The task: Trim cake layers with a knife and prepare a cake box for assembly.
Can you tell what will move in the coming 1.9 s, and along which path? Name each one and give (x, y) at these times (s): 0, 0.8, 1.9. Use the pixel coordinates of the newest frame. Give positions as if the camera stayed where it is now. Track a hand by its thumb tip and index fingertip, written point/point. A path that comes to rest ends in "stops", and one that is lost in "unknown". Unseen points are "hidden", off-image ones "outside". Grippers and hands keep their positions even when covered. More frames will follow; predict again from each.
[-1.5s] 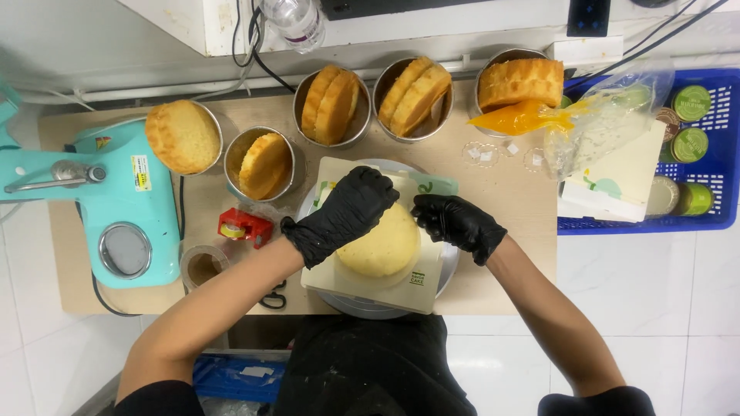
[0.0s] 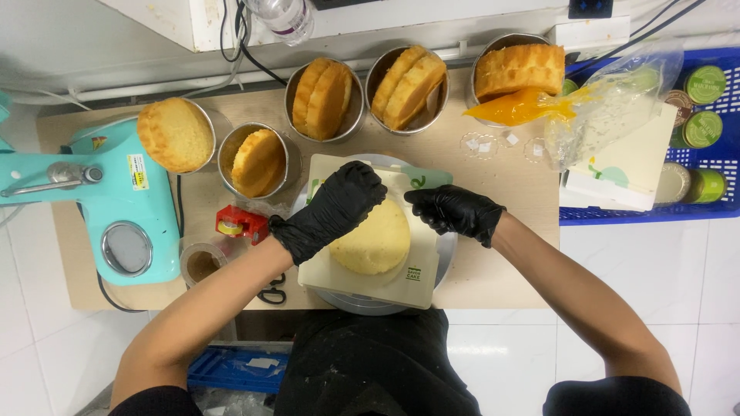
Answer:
left hand: (376, 204)/(376, 195) (383, 208)/(390, 183) (394, 203)/(392, 202)
right hand: (411, 195)/(422, 212) (401, 196)/(414, 210) (416, 208)/(426, 231)

